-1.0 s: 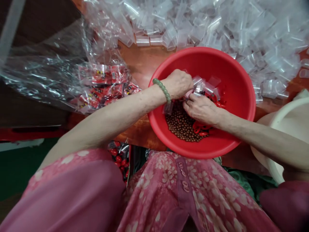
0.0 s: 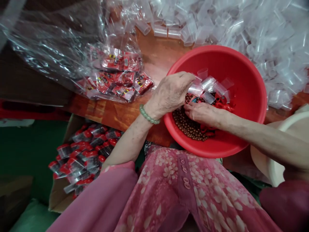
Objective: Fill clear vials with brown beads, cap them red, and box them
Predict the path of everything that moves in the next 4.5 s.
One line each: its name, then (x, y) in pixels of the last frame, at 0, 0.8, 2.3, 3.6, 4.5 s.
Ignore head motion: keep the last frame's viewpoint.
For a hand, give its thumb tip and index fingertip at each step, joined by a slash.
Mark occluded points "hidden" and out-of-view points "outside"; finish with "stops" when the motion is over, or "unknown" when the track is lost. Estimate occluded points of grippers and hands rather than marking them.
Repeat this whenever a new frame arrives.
clear plastic vial: hidden (195, 110) (190, 111) (196, 113) (188, 103)
red vial cap: hidden hidden hidden (208, 108) (219, 72)
left hand: (190, 84)/(196, 83) (196, 114)/(199, 84) (200, 123)/(207, 109) (201, 119)/(202, 117) (194, 120)/(204, 94)

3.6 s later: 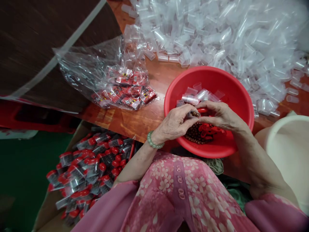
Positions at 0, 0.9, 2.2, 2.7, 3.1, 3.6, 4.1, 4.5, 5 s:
clear plastic vial: (193, 115) (186, 106) (188, 104) (186, 104) (183, 101) (185, 103) (184, 101) (186, 103) (186, 105)
red vial cap: (203, 111) (206, 82) (209, 92) (189, 95) (187, 94) (189, 96) (189, 94) (190, 96) (189, 98)
left hand: (197, 119)/(198, 118) (191, 118)/(198, 98) (195, 110)/(199, 105) (197, 107)/(200, 102) (193, 104)/(196, 105) (195, 107)/(199, 103) (194, 106)/(195, 105) stops
right hand: (197, 121)/(191, 110) (208, 78)/(201, 73) (209, 90)/(204, 85) (191, 96)/(190, 89) (182, 114)/(185, 89) (191, 101)/(189, 90) (191, 97)/(191, 91) (191, 98)/(191, 94) (192, 105)/(190, 97)

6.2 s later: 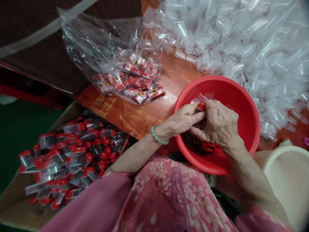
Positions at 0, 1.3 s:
clear plastic vial: (199, 117) (197, 123)
right hand: (189, 121)/(200, 105) (187, 128)/(195, 105)

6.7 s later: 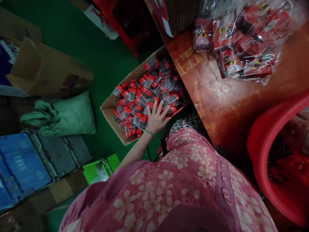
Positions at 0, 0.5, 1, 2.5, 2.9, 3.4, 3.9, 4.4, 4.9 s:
left hand: (172, 117)/(169, 106) (168, 99)/(163, 89) (290, 127)/outside outside outside outside outside outside outside

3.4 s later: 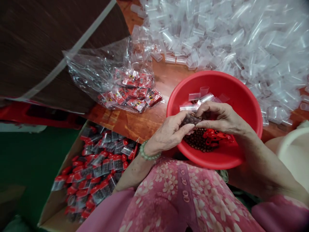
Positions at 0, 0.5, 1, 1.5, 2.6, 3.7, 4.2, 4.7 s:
clear plastic vial: (191, 120) (181, 124) (188, 132) (185, 119) (182, 117) (196, 124) (194, 124) (192, 122)
red vial cap: hidden hidden hidden hidden hidden (219, 96) (220, 105) (218, 104)
red vial cap: hidden hidden hidden hidden hidden (210, 110) (204, 116) (204, 116)
left hand: (195, 125)/(197, 121) (188, 129)/(191, 125) (190, 138)/(195, 134) (193, 120)/(186, 118) (192, 117)/(185, 113) (203, 130)/(203, 127) (203, 128)/(203, 123) (202, 124)/(203, 121)
right hand: (196, 127)/(198, 121) (195, 128)/(195, 124) (193, 110)/(190, 107) (194, 118)/(190, 108) (215, 115)/(213, 113) (210, 105)/(214, 101) (207, 107)/(215, 110) (211, 112)/(214, 109)

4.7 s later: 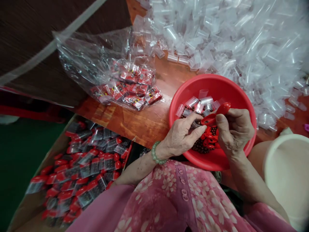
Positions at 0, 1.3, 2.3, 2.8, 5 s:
red vial cap: (224, 109) (208, 122) (198, 116) (199, 116) (195, 112)
left hand: (207, 127)/(206, 124) (213, 127)/(204, 133) (210, 136)/(203, 129) (214, 133)/(205, 126) unknown
right hand: (216, 116)/(219, 113) (201, 142)/(214, 103) (197, 122)/(201, 118) (199, 119)/(200, 119) (183, 129)/(192, 106)

